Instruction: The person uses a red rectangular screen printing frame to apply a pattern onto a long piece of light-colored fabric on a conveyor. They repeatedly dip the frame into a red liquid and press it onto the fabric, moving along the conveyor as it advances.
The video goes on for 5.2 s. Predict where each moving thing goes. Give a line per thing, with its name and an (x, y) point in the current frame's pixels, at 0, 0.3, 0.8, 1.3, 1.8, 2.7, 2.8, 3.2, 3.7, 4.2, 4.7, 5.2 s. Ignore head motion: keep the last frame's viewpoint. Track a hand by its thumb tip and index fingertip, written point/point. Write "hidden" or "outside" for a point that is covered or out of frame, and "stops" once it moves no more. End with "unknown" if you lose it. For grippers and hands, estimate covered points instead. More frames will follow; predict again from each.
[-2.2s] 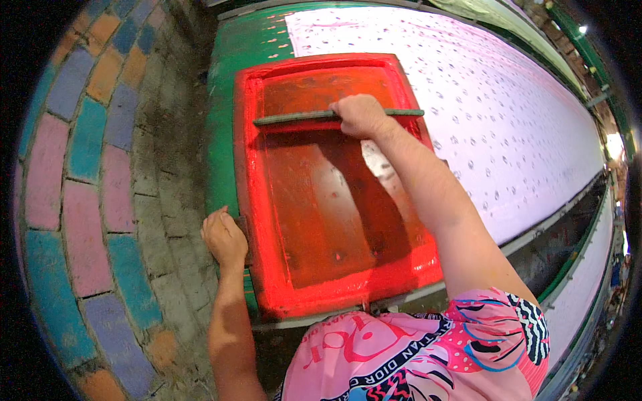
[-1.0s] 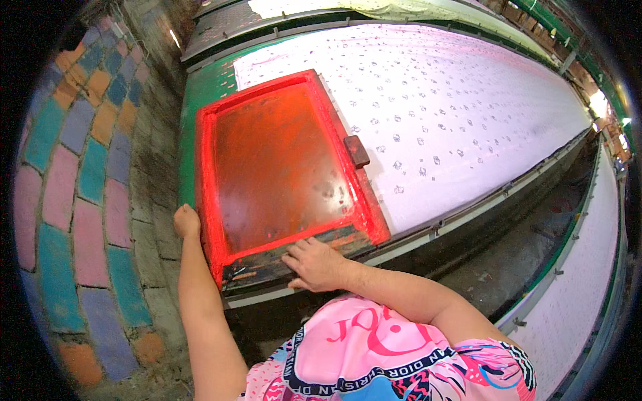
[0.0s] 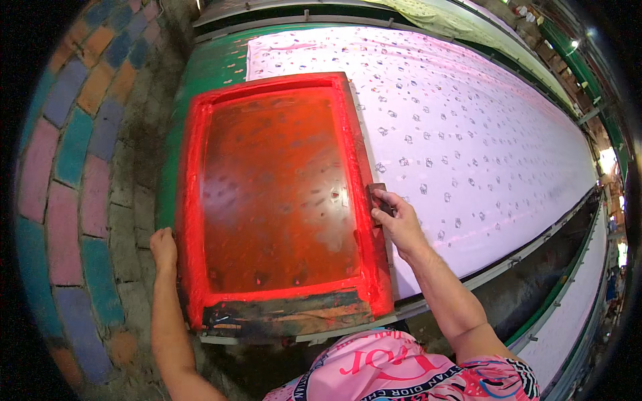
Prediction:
red screen printing frame: (276, 195) (287, 187) (386, 168) (474, 168) (489, 165) (480, 175) (483, 176) (483, 178) (483, 178) (478, 172) (473, 169) (473, 168)
dark flat squeegee: (286, 314) (284, 310) (388, 283) (485, 258) (502, 250) (508, 245) (509, 240) (509, 245) (499, 206) (471, 128) (460, 96) (463, 95)
left hand: (166, 227)/(172, 236) (165, 224)/(169, 232) (225, 187)/(230, 197) (382, 183)/(387, 192) (422, 185)/(426, 192) (433, 185)/(431, 197) (435, 183)/(430, 196) (435, 177)/(425, 189) (438, 179)/(427, 189) (431, 186)/(426, 196) (428, 193)/(426, 204) (431, 192)/(428, 204)
right hand: (372, 212)/(373, 192) (376, 206)/(375, 187) (462, 169)/(459, 157) (514, 177)/(510, 171) (524, 177)/(521, 170) (520, 250)/(515, 241) (518, 246)/(514, 236) (515, 246)/(509, 238) (503, 209)/(498, 201) (475, 131)/(470, 125) (467, 100)/(457, 92) (469, 98)/(460, 94)

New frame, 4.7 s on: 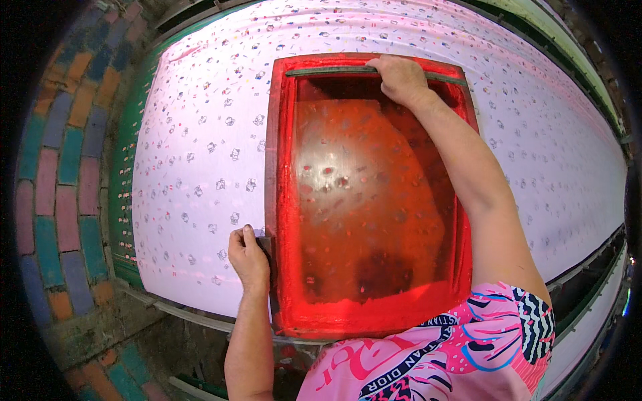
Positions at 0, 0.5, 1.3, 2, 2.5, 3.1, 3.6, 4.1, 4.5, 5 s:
red screen printing frame: (373, 190) (373, 190) (377, 201) (383, 195) (371, 185) (393, 201) (419, 195) (525, 190) (557, 194) (566, 196)
dark flat squeegee: (375, 71) (386, 68) (395, 243) (389, 324) (374, 306) (396, 328) (423, 329) (533, 288) (560, 276) (568, 272)
left hand: (245, 227)/(252, 236) (244, 228)/(252, 237) (255, 207)/(259, 215) (255, 199)/(253, 205) (243, 209)/(236, 218) (241, 208)/(246, 225) (238, 199)/(246, 223) (403, 170)/(411, 191) (498, 201)/(498, 211) (520, 211)/(522, 218)
right hand: (388, 76)/(371, 66) (397, 73)/(382, 68) (404, 243)/(393, 234) (371, 334)/(385, 315) (460, 292)/(468, 277) (477, 233)/(480, 211) (507, 229)/(505, 213) (566, 204)/(564, 194) (580, 210)/(579, 203) (584, 211)/(583, 206)

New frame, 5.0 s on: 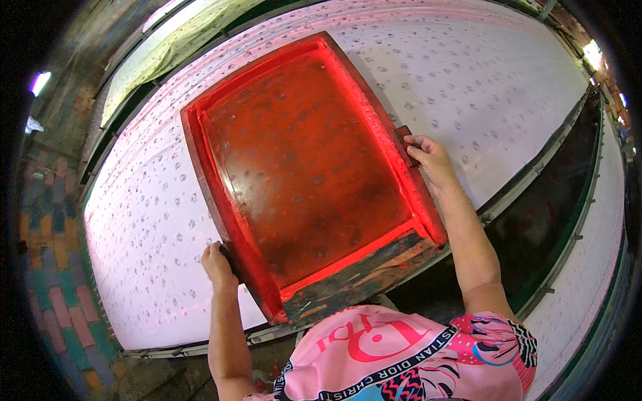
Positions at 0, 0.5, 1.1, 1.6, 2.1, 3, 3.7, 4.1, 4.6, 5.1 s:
red screen printing frame: (304, 172) (307, 180) (309, 188) (301, 193) (305, 189) (303, 178) (306, 183) (312, 181) (316, 179) (309, 172)
dark flat squeegee: (361, 278) (350, 282) (356, 271) (340, 274) (295, 167) (268, 87) (288, 126) (329, 207) (358, 267) (367, 278)
left hand: (217, 243)/(222, 248) (223, 240)/(231, 245) (226, 227)/(237, 233) (223, 227)/(233, 231) (221, 235)/(232, 239) (218, 251)/(225, 251) (216, 241)/(226, 244) (216, 232)/(226, 235) (217, 223)/(223, 228) (213, 229)/(215, 241)
right hand: (407, 149)/(404, 141) (388, 253)/(374, 234) (368, 269)/(353, 263) (355, 269)/(339, 261) (302, 166)/(289, 163) (277, 83)/(262, 84) (296, 127)/(289, 129) (336, 205)/(327, 205) (358, 270)/(351, 260) (371, 300)/(361, 281)

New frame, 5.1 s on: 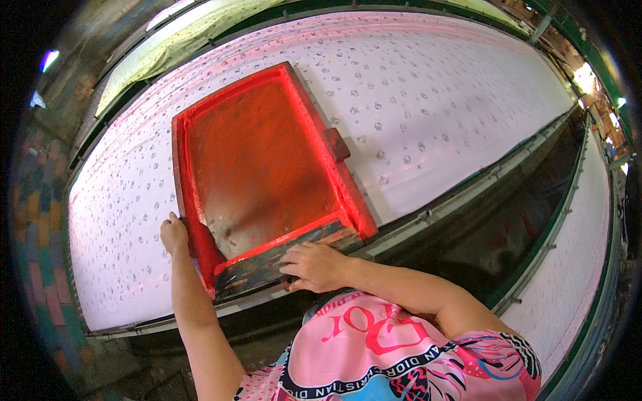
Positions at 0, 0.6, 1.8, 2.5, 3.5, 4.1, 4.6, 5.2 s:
red screen printing frame: (261, 170) (260, 169) (353, 115) (438, 99) (430, 114) (441, 110) (438, 109) (434, 108)
dark flat squeegee: (288, 263) (291, 265) (387, 204) (478, 167) (485, 161) (486, 161) (462, 126) (409, 63)
left hand: (170, 211)/(172, 225) (173, 218)/(177, 228) (223, 159)/(239, 171) (370, 130)/(375, 136) (378, 133)/(380, 142) (391, 117)/(385, 130) (388, 119)/(385, 132) (388, 127)/(388, 138)
right hand: (293, 287)/(284, 266) (340, 163)/(344, 146) (422, 99)/(418, 93) (483, 101)/(479, 99) (498, 164)/(489, 158) (493, 160)/(484, 156) (465, 127)/(456, 122) (411, 63)/(402, 61)

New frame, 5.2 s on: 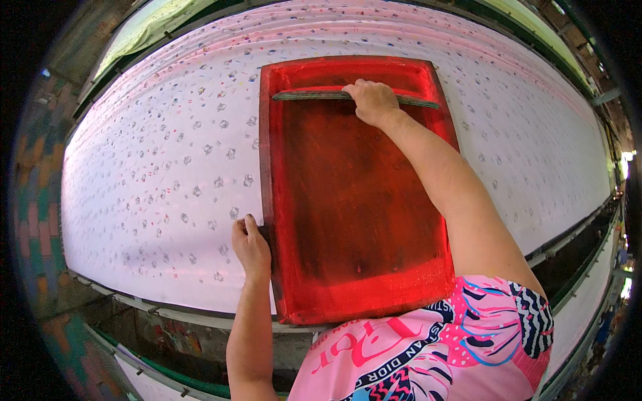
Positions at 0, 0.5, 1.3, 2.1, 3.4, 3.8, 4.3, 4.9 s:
red screen printing frame: (358, 185) (357, 178) (359, 187) (367, 185) (376, 183) (379, 173) (486, 169) (536, 171)
dark flat squeegee: (357, 97) (358, 70) (374, 149) (381, 288) (380, 299) (377, 299) (479, 261) (536, 243)
left hand: (247, 216)/(253, 224) (245, 221)/(251, 228) (245, 208)/(252, 214) (244, 192)/(250, 197) (239, 213)/(241, 222) (228, 210)/(229, 224) (358, 172)/(362, 184) (480, 179)/(479, 185)
right hand: (361, 98)/(348, 91) (366, 70)/(349, 61) (379, 155)/(371, 152) (376, 296)/(375, 282) (460, 212)/(465, 189) (471, 212)/(471, 187) (536, 181)/(532, 170) (564, 182)/(560, 177)

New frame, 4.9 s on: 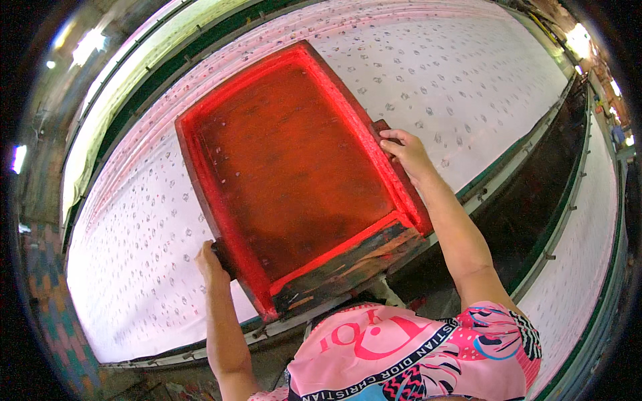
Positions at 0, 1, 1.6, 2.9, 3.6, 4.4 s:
red screen printing frame: (293, 175) (312, 174) (310, 179) (305, 168) (305, 169) (316, 174)
dark flat squeegee: (348, 269) (368, 258) (368, 255) (272, 96) (271, 86) (339, 193)
left hand: (209, 241)/(216, 244) (234, 231)/(241, 236) (238, 217)/(244, 221) (228, 237)/(236, 241) (227, 239)/(234, 244) (230, 221)/(235, 227)
right hand: (379, 143)/(379, 136) (391, 255)/(376, 248) (380, 253)/(362, 247) (275, 97)/(263, 97) (275, 85)/(267, 88) (345, 195)/(338, 196)

